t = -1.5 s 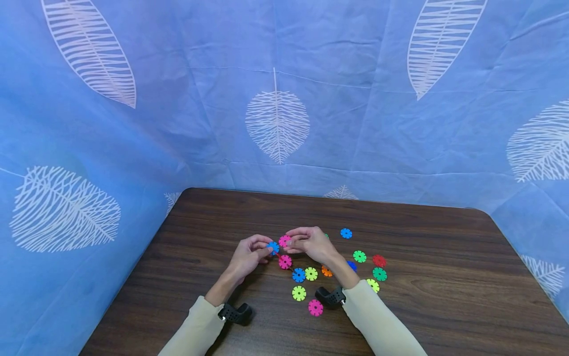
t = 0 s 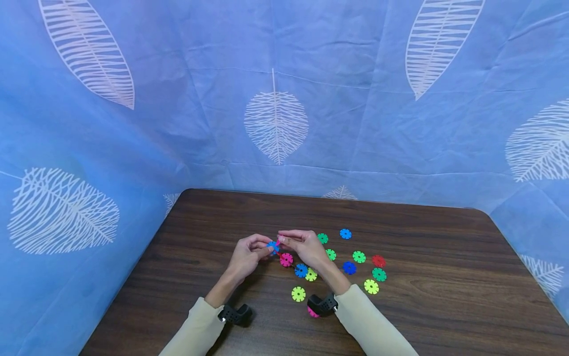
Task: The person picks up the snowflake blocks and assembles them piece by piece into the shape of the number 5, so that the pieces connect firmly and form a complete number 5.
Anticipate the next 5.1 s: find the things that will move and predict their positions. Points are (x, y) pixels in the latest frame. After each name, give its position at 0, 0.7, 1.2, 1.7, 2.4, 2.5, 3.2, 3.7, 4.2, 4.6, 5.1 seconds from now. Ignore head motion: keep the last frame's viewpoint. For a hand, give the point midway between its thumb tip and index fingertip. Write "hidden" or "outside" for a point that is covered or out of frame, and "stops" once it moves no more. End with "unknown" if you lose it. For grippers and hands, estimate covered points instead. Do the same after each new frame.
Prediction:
pink snowflake block: (279, 242) (276, 243) (275, 244) (271, 244) (269, 249) (269, 250) (267, 250) (269, 249) stops
yellow snowflake block: (311, 275) (311, 275) (311, 275) (311, 275) (311, 275) (311, 275) (311, 272) (315, 272) (310, 250) (293, 235) (279, 236)
right hand: (286, 236) (283, 237) (285, 234) (305, 236) (316, 266) (316, 268) (317, 272) (321, 271) (316, 249) (301, 234) (287, 234)

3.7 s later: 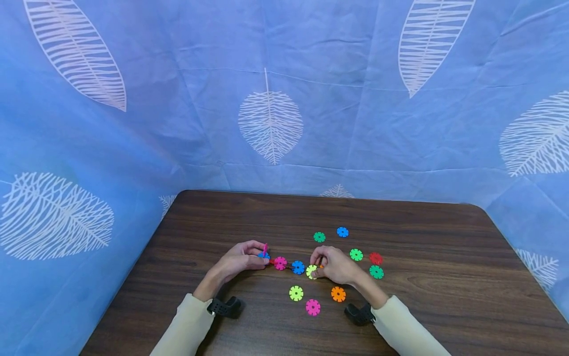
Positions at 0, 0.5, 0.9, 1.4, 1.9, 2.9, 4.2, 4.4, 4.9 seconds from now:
yellow snowflake block: (312, 271) (306, 250) (290, 235) (276, 236) stops
left hand: (274, 254) (276, 251) (276, 248) (278, 247) stops
right hand: (319, 270) (313, 248) (298, 234) (284, 234) (284, 234) (282, 235) (283, 235) (282, 235) (291, 236)

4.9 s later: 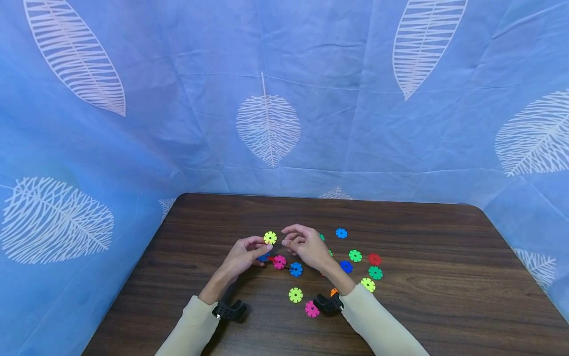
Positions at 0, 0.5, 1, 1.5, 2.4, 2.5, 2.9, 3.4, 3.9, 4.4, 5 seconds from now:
yellow snowflake block: (295, 295) (295, 295) (295, 295) (295, 295) (297, 295) (298, 295) (299, 282) (293, 242) (284, 236) (281, 235) (281, 232)
right hand: (289, 237) (304, 251) (309, 279) (300, 292) (302, 296) (303, 295) (304, 279) (299, 242) (292, 234) (289, 233) (286, 232)

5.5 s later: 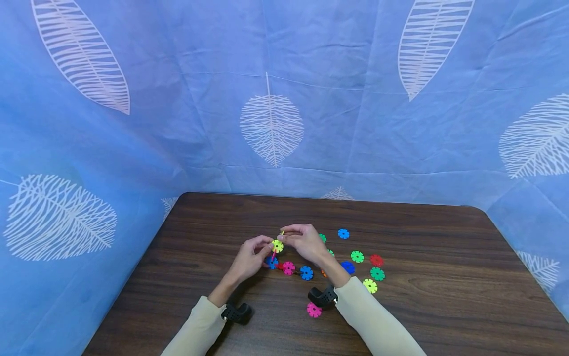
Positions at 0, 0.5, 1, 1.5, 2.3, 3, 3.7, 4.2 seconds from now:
pink snowflake block: (314, 310) (314, 310) (314, 310) (314, 310) (314, 310) (314, 310) (315, 309) (316, 298)
right hand: (286, 234) (284, 235) (282, 238) (283, 236) (306, 245) (320, 296) (320, 310) (323, 294)

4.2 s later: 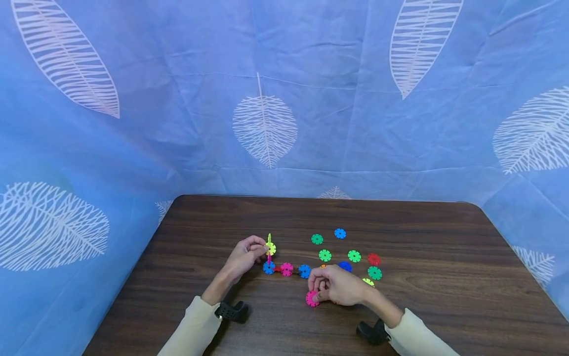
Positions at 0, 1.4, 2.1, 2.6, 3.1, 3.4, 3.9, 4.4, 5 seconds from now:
pink snowflake block: (313, 299) (284, 231) (281, 235) (281, 235) (281, 235) (281, 235) (280, 233) stops
left hand: (274, 246) (284, 244) (287, 245) (287, 245) (286, 244) (286, 242) (287, 241) (288, 242) (285, 237)
right hand: (320, 295) (292, 228) (289, 231) (289, 232) (288, 231) (288, 231) (287, 231) (289, 228) (314, 231)

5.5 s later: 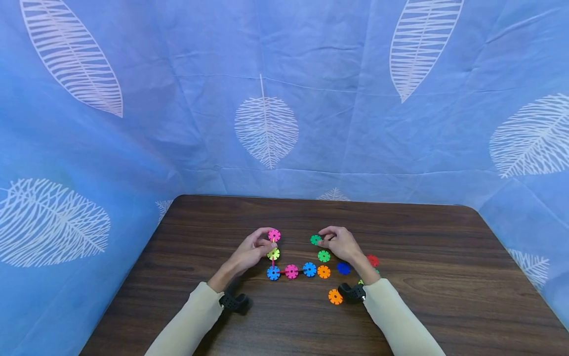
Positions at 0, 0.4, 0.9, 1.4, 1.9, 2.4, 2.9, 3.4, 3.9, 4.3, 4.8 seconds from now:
green snowflake block: (316, 239) (316, 240) (311, 238) (293, 238) (289, 237) stops
right hand: (325, 239) (323, 239) (319, 238) (302, 234) (297, 235) (297, 234) (296, 234) stops

